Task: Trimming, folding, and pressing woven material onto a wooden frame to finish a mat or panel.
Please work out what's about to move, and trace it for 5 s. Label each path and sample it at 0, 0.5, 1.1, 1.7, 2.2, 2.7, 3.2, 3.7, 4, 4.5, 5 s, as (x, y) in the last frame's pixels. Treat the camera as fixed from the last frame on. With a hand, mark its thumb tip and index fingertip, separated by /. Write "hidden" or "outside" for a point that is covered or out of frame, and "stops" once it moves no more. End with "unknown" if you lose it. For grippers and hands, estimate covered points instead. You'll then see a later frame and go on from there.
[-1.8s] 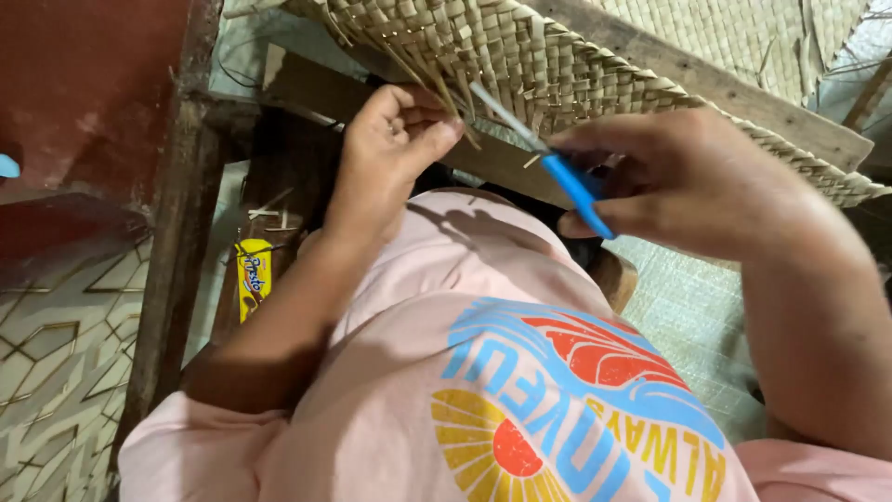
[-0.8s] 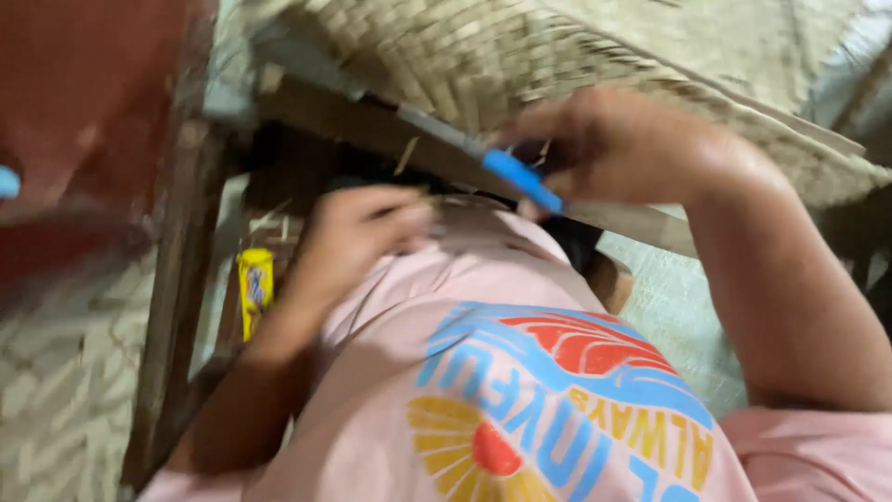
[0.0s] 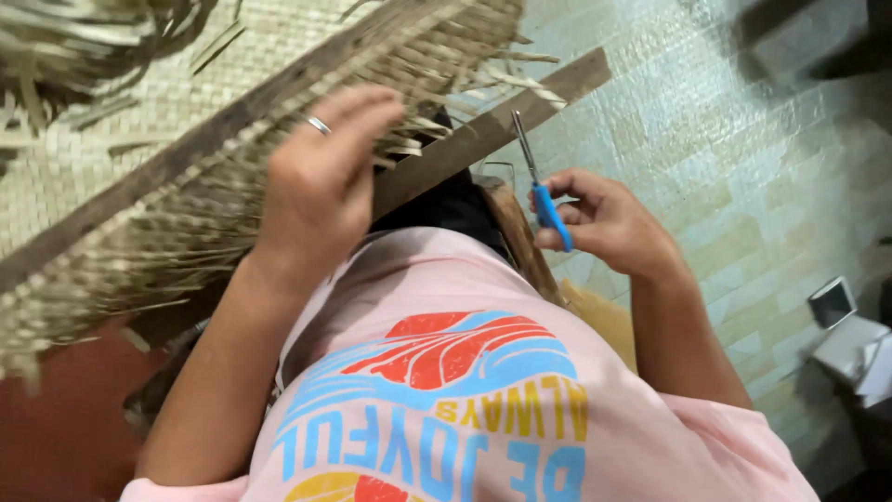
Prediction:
blue-handled scissors: (539, 192) (567, 203) hidden hidden hidden hidden hidden hidden hidden hidden hidden
woven palm-leaf mat: (195, 119) (205, 88) (226, 125) stops
left hand: (351, 146)/(400, 111) (394, 61)/(392, 33) (405, 264)/(412, 198) (221, 382)/(223, 394) (283, 368)/(275, 363) (78, 462)/(81, 419) outside (2, 112)/outside outside (199, 448)/(205, 452) (139, 420)/(153, 387)
right hand: (544, 238)/(543, 194) (565, 246)/(564, 198) (442, 268)/(428, 234) (334, 9)/outside outside (140, 94)/(133, 71) (189, 77)/(190, 78) outside (182, 89)/(170, 90) (184, 57)/(180, 58) outside

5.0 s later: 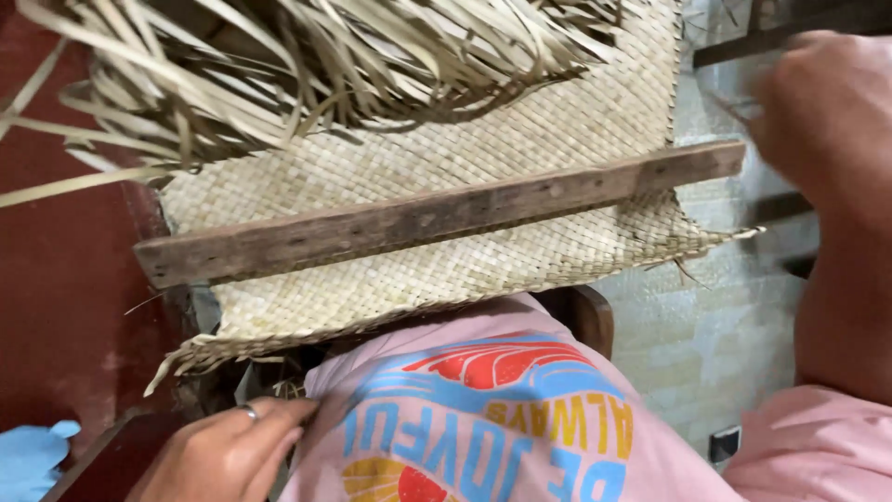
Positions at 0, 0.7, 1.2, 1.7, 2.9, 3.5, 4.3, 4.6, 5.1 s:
woven palm-leaf mat: (425, 160) (425, 160) (425, 160) (446, 136) (411, 168) (440, 180) (453, 203) (453, 203) (433, 196)
wooden slat with nail holes: (446, 213) (446, 213) (446, 213) (446, 213) (602, 61) (507, 212) (489, 233) (499, 236) (500, 250)
left hand: (287, 434)/(307, 402) (263, 111)/(278, 99) (41, 326)/(61, 298) (232, 409)/(230, 379) (432, 301)/(420, 314) (427, 313)/(429, 312) (428, 284)/(448, 280) (417, 329)/(430, 322) (285, 330)/(254, 338)
right hand: (739, 113)/(748, 125) (720, 44)/(718, 60) (837, 185)/(839, 175) (738, 252)/(758, 252) (629, 109)/(611, 86) (568, 221)/(530, 188) (570, 249)/(551, 214) (544, 261)/(540, 215) (388, 320)/(337, 306)

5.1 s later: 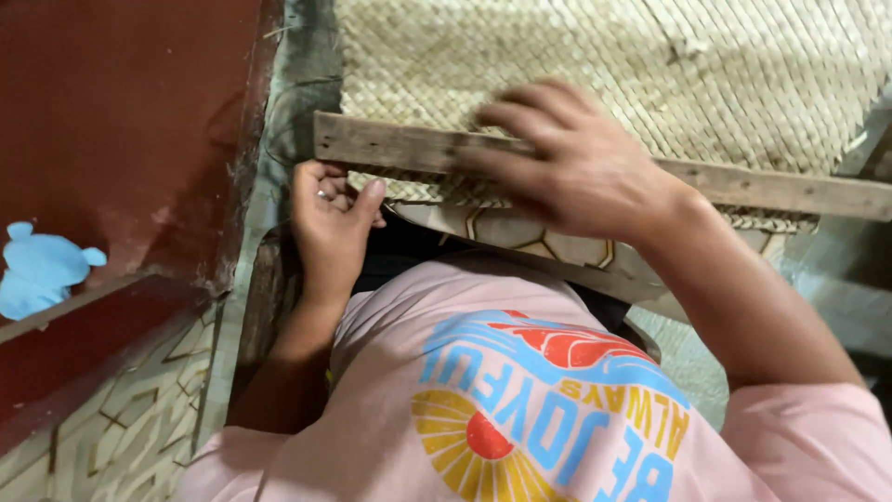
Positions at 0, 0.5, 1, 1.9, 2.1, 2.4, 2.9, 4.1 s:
woven palm-leaf mat: (606, 63) (564, 48) (580, 33) (592, 64) (591, 61) (593, 58) (593, 58) (604, 85)
wooden slat with nail holes: (620, 170) (581, 157) (598, 156) (617, 173) (611, 173) (606, 169) (632, 171) (630, 170)
left hand: (375, 184)/(344, 179) (362, 181)/(340, 181) (368, 203)/(353, 206) (349, 52)/(343, 74) (354, 55)/(332, 71) (350, 57)/(338, 39) (489, 213)/(494, 162) (481, 167)/(509, 159)
right hand: (493, 191)/(457, 151) (429, 181)/(383, 139) (434, 180)/(386, 123) (439, 184)/(398, 167) (440, 191)/(400, 177) (443, 197)/(397, 162) (588, 200)/(619, 131) (691, 213)/(699, 177)

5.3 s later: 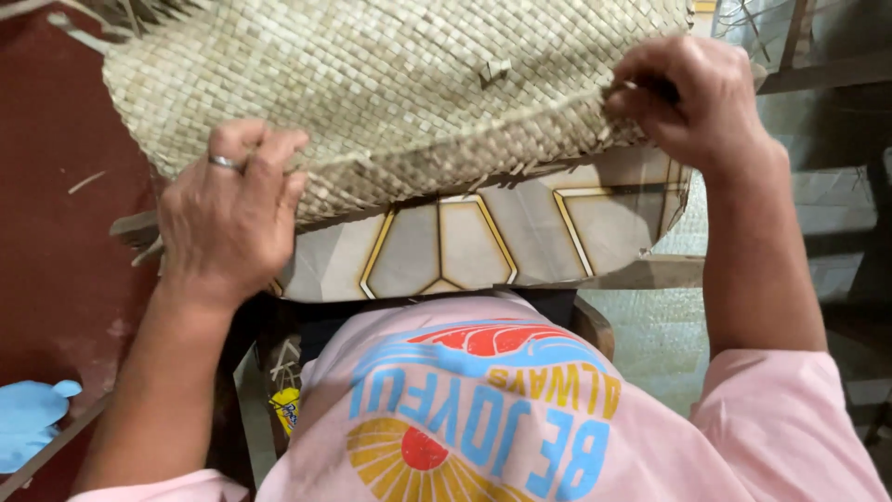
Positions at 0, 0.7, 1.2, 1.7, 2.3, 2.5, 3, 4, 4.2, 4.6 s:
woven palm-leaf mat: (411, 84) (394, 56) (375, 35) (402, 8) outside (401, 17) outside outside (341, 3) outside
wooden slat with nail holes: (446, 160) (429, 154) (429, 155) (428, 129) (407, 110) (415, 125) (419, 116) (423, 117) (421, 113) (405, 106)
left hand: (297, 172)/(297, 142) (321, 202)/(307, 177) (283, 154)/(277, 149) (293, 135)/(251, 128) (331, 201)/(279, 92) (322, 210)/(280, 103) (242, 106)/(272, 112) (341, 184)/(250, 128) (313, 165)/(216, 110) (296, 146)/(221, 128)
right hand: (607, 90)/(625, 72) (577, 136)/(589, 90) (570, 155)/(596, 85) (579, 93)/(620, 60) (598, 38)/outside (476, 140)/(494, 98) (415, 161)/(431, 82) (395, 133)/(428, 94) (388, 120)/(436, 76) (384, 85)/(439, 73)

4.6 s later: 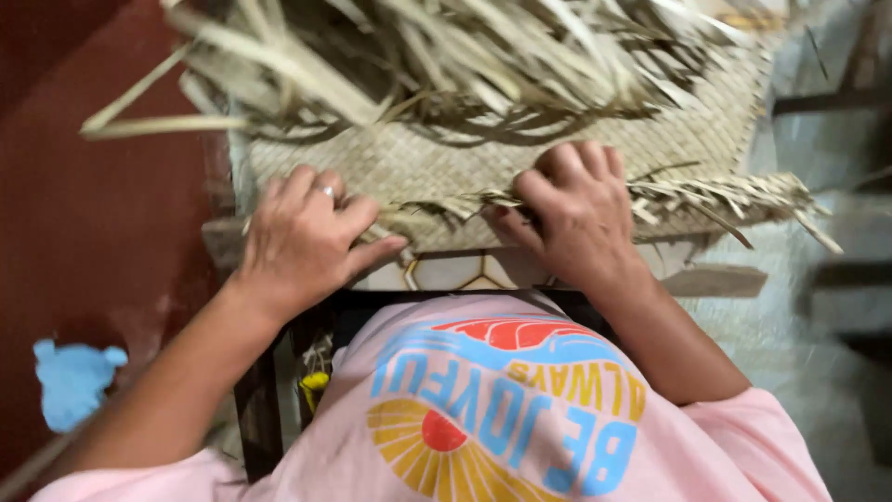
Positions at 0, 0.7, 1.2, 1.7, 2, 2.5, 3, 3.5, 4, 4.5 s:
woven palm-leaf mat: (488, 153) (577, 146) (565, 151) (536, 147) (534, 141) (549, 142) (547, 144) (547, 141) (534, 142) (538, 141)
wooden slat with nail holes: (502, 223) (548, 231) (548, 230) (520, 220) (517, 213) (525, 214) (522, 213) (518, 216) (508, 212) (513, 208)
left hand: (412, 246)/(354, 221) (548, 254)/(580, 176) (516, 252)/(564, 174) (528, 251)/(563, 180) (517, 253)/(558, 170) (519, 253)/(560, 163) (517, 252)/(562, 169) stops
right hand: (487, 204)/(532, 198) (605, 245)/(641, 221) (661, 240)/(714, 175) (651, 241)/(693, 188) (662, 242)/(680, 175) (651, 241)/(704, 187) (834, 156)/(799, 147) (846, 140)/(793, 145) (689, 236)/(664, 206) (625, 235)/(656, 177)

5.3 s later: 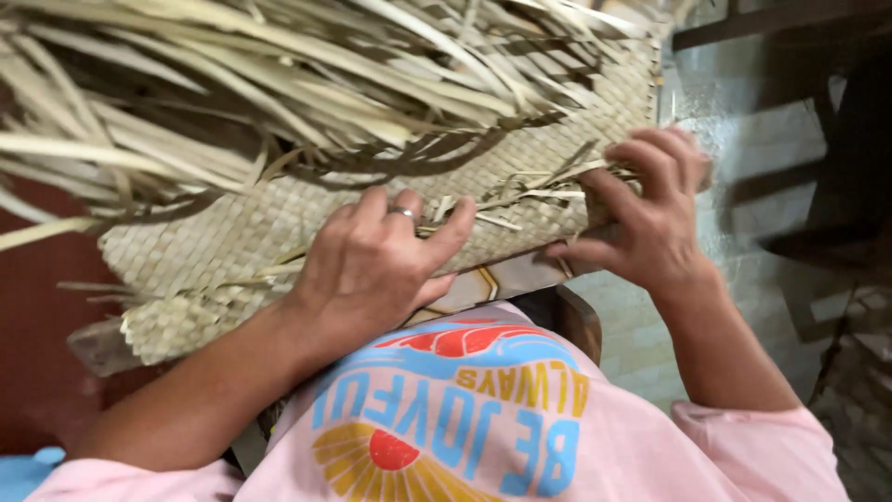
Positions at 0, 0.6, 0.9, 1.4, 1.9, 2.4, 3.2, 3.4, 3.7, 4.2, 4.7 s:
woven palm-leaf mat: (404, 174) (415, 181) (400, 176) (424, 176) (432, 176) (433, 169) (429, 173) (433, 166) (437, 166) (432, 166) (392, 168)
left hand: (450, 282)/(466, 204) (432, 283)/(460, 209) (431, 285)/(457, 212) (442, 275)/(484, 222) (449, 246)/(488, 220) (446, 257)/(478, 214) (442, 284)/(475, 211) (444, 282)/(475, 209) (445, 280)/(477, 208) (444, 287)/(471, 209) (440, 281)/(469, 204)
right hand: (544, 267)/(590, 178) (532, 233)/(512, 211) (531, 259)/(521, 221) (671, 195)/(680, 181) (691, 163)/(680, 146) (670, 156)/(656, 156) (667, 170)/(669, 146) (647, 193)/(648, 172) (623, 226)/(647, 180) (623, 215)/(634, 180) (598, 229)/(585, 195)

